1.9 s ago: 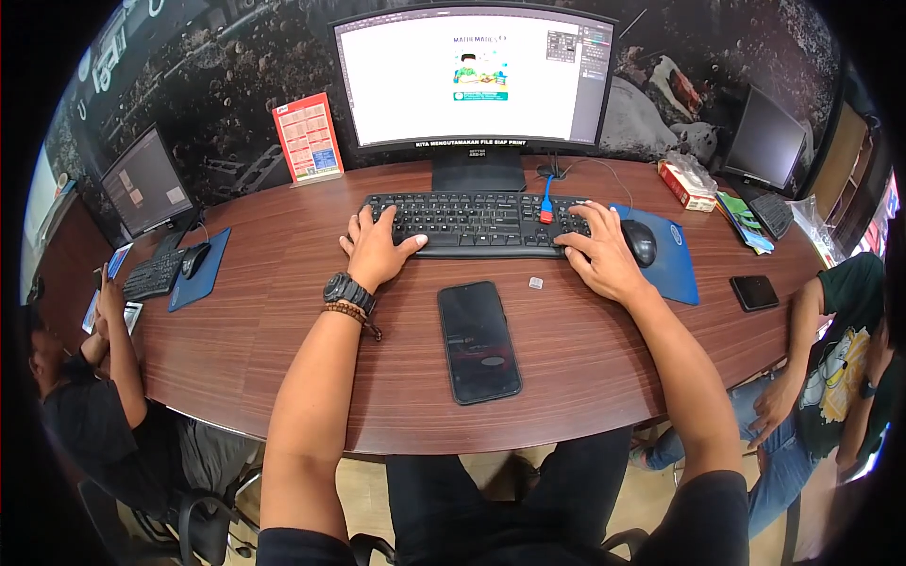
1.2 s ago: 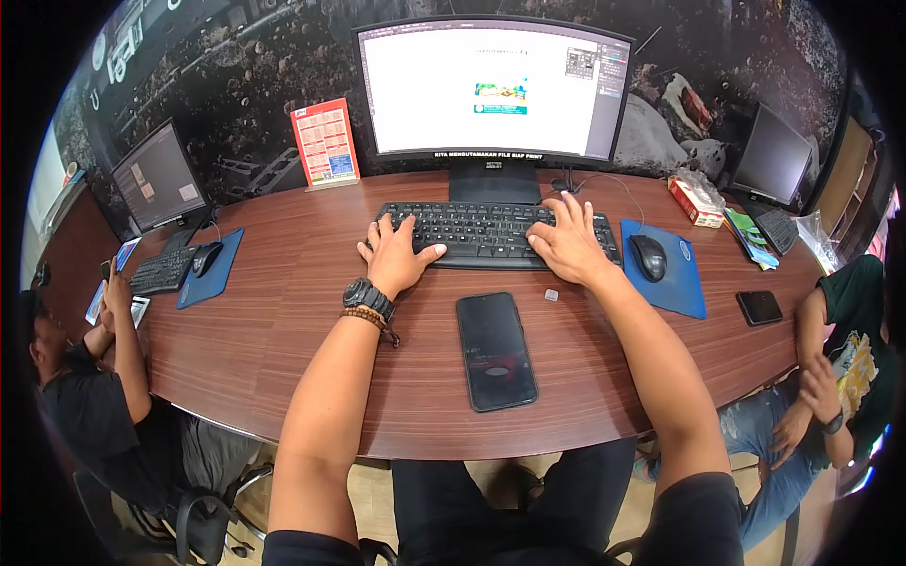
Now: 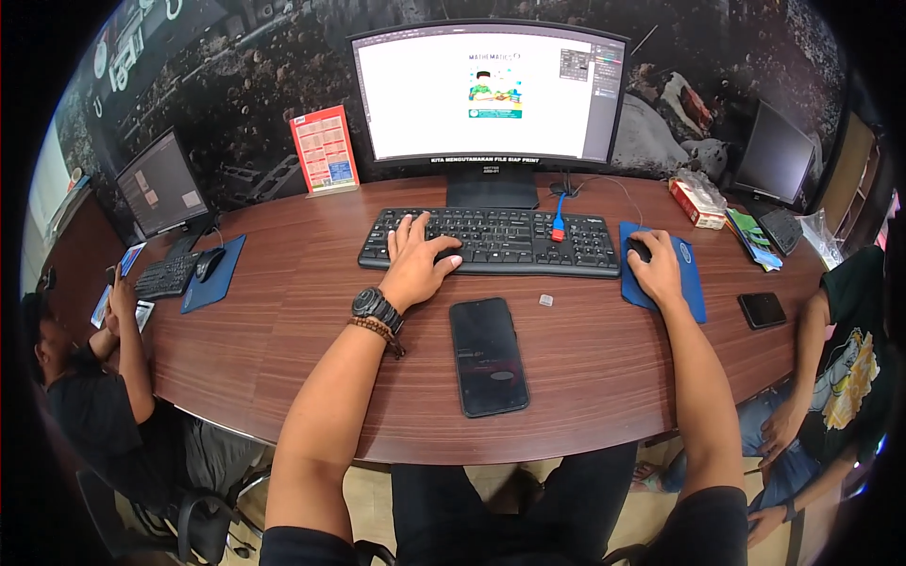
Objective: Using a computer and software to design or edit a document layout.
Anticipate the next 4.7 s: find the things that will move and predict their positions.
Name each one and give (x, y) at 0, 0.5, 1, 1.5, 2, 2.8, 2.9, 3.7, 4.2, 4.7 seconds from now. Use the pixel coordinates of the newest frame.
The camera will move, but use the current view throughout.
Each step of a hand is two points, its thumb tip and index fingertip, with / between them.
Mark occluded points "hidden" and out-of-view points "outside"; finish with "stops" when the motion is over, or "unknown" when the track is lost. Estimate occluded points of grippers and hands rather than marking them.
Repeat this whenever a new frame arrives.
left hand: (458, 260)/(455, 246) (436, 250)/(404, 217) (431, 256)/(388, 222) (431, 256)/(388, 225) (437, 251)/(422, 233) (437, 251)/(399, 229) (436, 250)/(399, 230) (432, 234)/(403, 215) (394, 247)/(404, 228) (401, 245)/(405, 236)
right hand: (634, 252)/(636, 236) (633, 252)/(636, 234) (629, 250)/(633, 234) (625, 248)/(630, 231) (628, 249)/(633, 234) (627, 250)/(634, 233) (628, 250)/(634, 234) (631, 250)/(634, 235) (491, 242)/(489, 228) (597, 229)/(595, 221)

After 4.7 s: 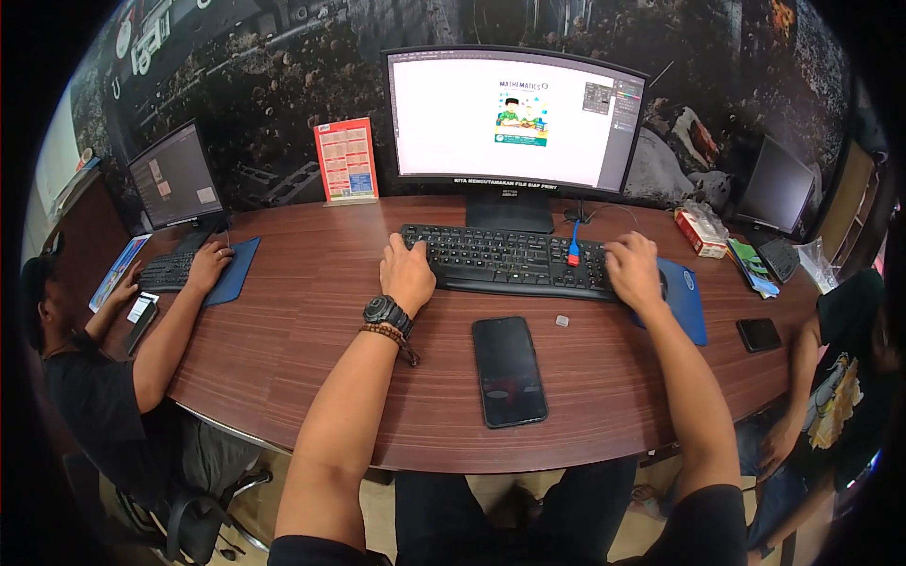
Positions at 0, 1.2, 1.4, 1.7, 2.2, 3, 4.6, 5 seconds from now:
left hand: (421, 262)/(425, 253) (462, 269)/(444, 251) stops
right hand: (608, 256)/(607, 248) (637, 279)/(641, 263) stops

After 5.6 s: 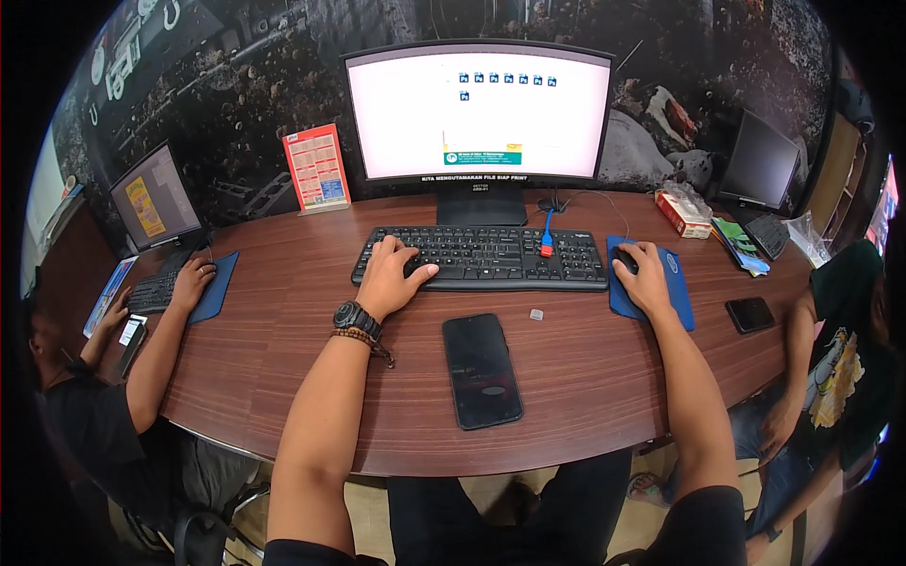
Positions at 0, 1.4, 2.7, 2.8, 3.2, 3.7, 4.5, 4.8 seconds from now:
right hand: (619, 263)/(623, 247) (623, 265)/(624, 249) (535, 262)/(531, 246) (486, 270)/(483, 256) (452, 265)/(450, 255) (491, 244)/(485, 237) (594, 242)/(597, 236) (615, 259)/(621, 245)

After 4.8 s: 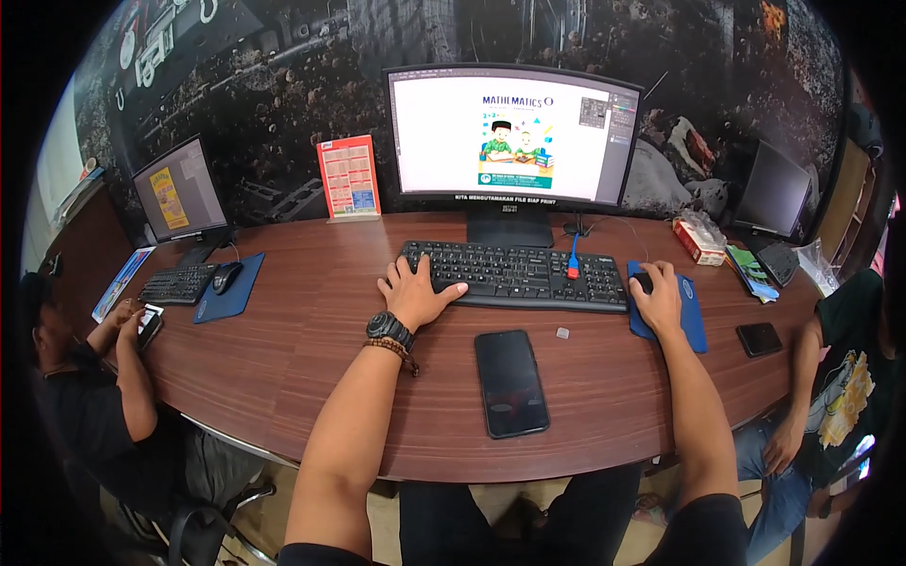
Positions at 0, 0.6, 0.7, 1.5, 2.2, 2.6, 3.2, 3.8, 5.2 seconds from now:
right hand: (635, 283)/(641, 269) (501, 270)/(500, 266) (511, 264)/(507, 260) (638, 284)/(643, 270) (636, 287)/(640, 271) (631, 280)/(641, 257) (635, 285)/(640, 271) stops

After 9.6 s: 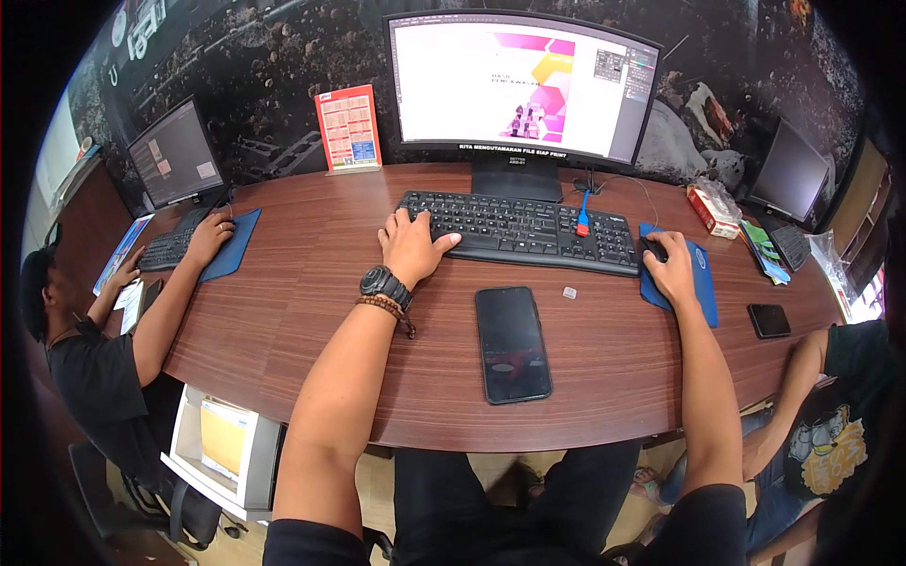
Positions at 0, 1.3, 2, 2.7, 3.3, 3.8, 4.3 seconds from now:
left hand: (456, 238)/(425, 217) (451, 237)/(422, 216) (415, 233)/(425, 218) (454, 233)/(421, 210) (458, 240)/(420, 212) stops
right hand: (650, 254)/(652, 237) (653, 252)/(656, 237) (497, 226)/(498, 220) (653, 251)/(659, 237) (650, 251)/(654, 236) unknown

